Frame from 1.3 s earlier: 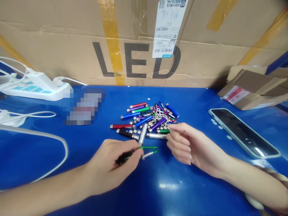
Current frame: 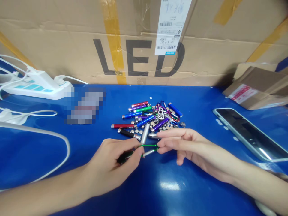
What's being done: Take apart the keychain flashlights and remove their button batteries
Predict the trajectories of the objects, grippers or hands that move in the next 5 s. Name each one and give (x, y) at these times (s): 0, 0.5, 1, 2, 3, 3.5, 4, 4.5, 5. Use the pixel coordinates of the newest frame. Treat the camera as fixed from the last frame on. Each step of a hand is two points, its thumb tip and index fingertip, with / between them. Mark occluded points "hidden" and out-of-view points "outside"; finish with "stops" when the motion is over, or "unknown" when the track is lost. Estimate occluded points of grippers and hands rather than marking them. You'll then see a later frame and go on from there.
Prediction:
green flashlight body: (126, 157) (126, 157) (126, 157) (133, 157) (117, 138) (124, 144) (124, 146) (126, 143) (133, 139)
green carabiner with end cap: (150, 149) (150, 149) (150, 150) (154, 154) (132, 125) (139, 137) (139, 144) (141, 142) (157, 133)
left hand: (142, 148)/(139, 160) (141, 149)/(140, 160) (142, 148)/(141, 159) (143, 149)/(139, 163) (128, 127)/(127, 128) (136, 134)/(134, 142) (131, 140)/(124, 151) (135, 136)/(130, 149) (153, 125)/(150, 133)
right hand: (163, 142)/(155, 135) (162, 148)/(155, 136) (161, 153)/(154, 137) (161, 158)/(148, 152) (147, 126)/(129, 118) (146, 140)/(126, 132) (152, 150)/(133, 139) (146, 147)/(135, 136) (162, 132)/(155, 129)

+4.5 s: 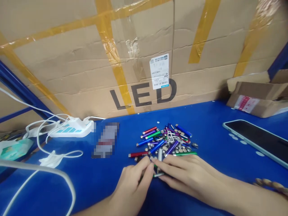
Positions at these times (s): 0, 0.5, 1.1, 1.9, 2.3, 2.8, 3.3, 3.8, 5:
green flashlight body: (145, 172) (150, 167) (156, 162) (162, 155) (162, 155) (161, 155) (161, 152) (166, 153) (164, 154)
green carabiner with end cap: (158, 170) (171, 158) (169, 157) (171, 143) (171, 142) (173, 128) hidden hidden hidden
left hand: (151, 164)/(149, 178) (165, 151)/(165, 159) (164, 153)/(159, 168) (164, 153)/(168, 152) (166, 153)/(170, 150) (165, 153)/(168, 149) (165, 151)/(168, 147) (169, 155)/(173, 149) (167, 153)/(171, 152)
right hand: (163, 173)/(152, 164) (174, 157)/(168, 155) (172, 162)/(166, 154) (177, 145)/(169, 141) (176, 143)/(169, 142) (177, 135)/(170, 129) (176, 139)/(173, 139) (171, 147)/(173, 156) (170, 150)/(168, 155)

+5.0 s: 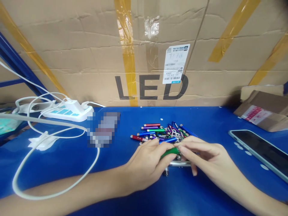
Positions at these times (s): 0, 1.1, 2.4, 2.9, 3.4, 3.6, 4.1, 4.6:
green flashlight body: (169, 153) (168, 152) (163, 150) hidden hidden hidden hidden hidden
left hand: (174, 152)/(176, 152) (172, 150)/(170, 156) (165, 148)/(172, 149) (171, 161)/(177, 159) (174, 181)/(185, 152) (173, 177)/(183, 145) (168, 166)/(180, 141) (166, 155)/(177, 140)
right hand: (178, 150)/(174, 155) (186, 147)/(180, 145) (181, 141)/(175, 141) (181, 143)/(172, 142) (187, 142)/(187, 125) (191, 142)/(195, 133) (189, 140)/(184, 136) (191, 142)/(180, 137)

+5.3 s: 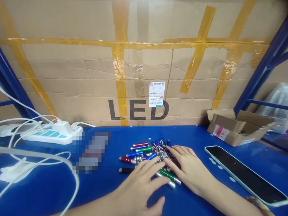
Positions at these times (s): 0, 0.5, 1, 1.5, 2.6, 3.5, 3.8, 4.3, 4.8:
silver flashlight: (166, 181) (167, 178) (152, 161) (153, 157) (157, 174) (157, 176) (150, 164) stops
green flashlight with silver tip: (170, 176) hidden hidden hidden (155, 160) (155, 162) (160, 162) stops
left hand: (161, 196)/(172, 181) (165, 197)/(175, 188) (156, 182)/(161, 161) (151, 175)/(161, 157) (157, 177)/(167, 165) (158, 179)/(165, 170) (152, 166)/(160, 154) (149, 163)/(157, 156) (151, 168)/(159, 158)
right hand: (165, 157)/(166, 146) (163, 163)/(158, 151) (163, 163)/(157, 151) (165, 163)/(157, 153) (170, 158)/(159, 156) (167, 162)/(161, 159) (170, 160)/(159, 156) (168, 165)/(159, 156) (167, 163)/(161, 158)

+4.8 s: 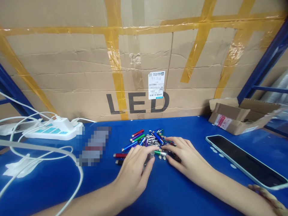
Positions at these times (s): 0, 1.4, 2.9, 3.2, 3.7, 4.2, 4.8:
silver flashlight: (149, 157) (154, 161) (157, 165) (156, 164) (157, 164) (156, 164) (154, 159)
left hand: (151, 159)/(159, 149) (156, 164)/(163, 153) (160, 168)/(163, 165) (159, 167)/(162, 164) (159, 167)/(161, 166) (159, 166)/(162, 165) (154, 160)/(158, 160)
right hand: (167, 154)/(161, 149) (167, 146)/(168, 148) (165, 158)/(163, 159) (161, 162)/(162, 164) (159, 161)/(160, 166) (161, 163)/(163, 164) (163, 164)/(161, 156)

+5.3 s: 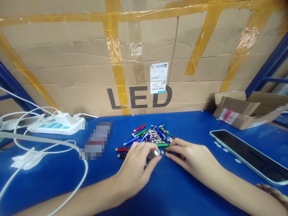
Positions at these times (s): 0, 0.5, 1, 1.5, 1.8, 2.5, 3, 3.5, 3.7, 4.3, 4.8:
left hand: (157, 154)/(158, 154) (159, 156)/(160, 157) (161, 160)/(164, 160) (160, 159)/(163, 159) (157, 153)/(160, 155) (158, 156)/(160, 157) (159, 159)/(161, 158) (161, 160)/(162, 161) (161, 160)/(162, 160) (160, 157)/(161, 158) (160, 159)/(162, 158)
right hand: (168, 152)/(167, 152) (169, 151)/(167, 152) (170, 159)/(164, 159) (168, 160)/(162, 159) (167, 157)/(162, 152) (167, 157)/(167, 158) (170, 158)/(168, 157) (169, 160)/(163, 158) (168, 159)/(162, 158) (169, 149)/(168, 146) (174, 149)/(174, 149)

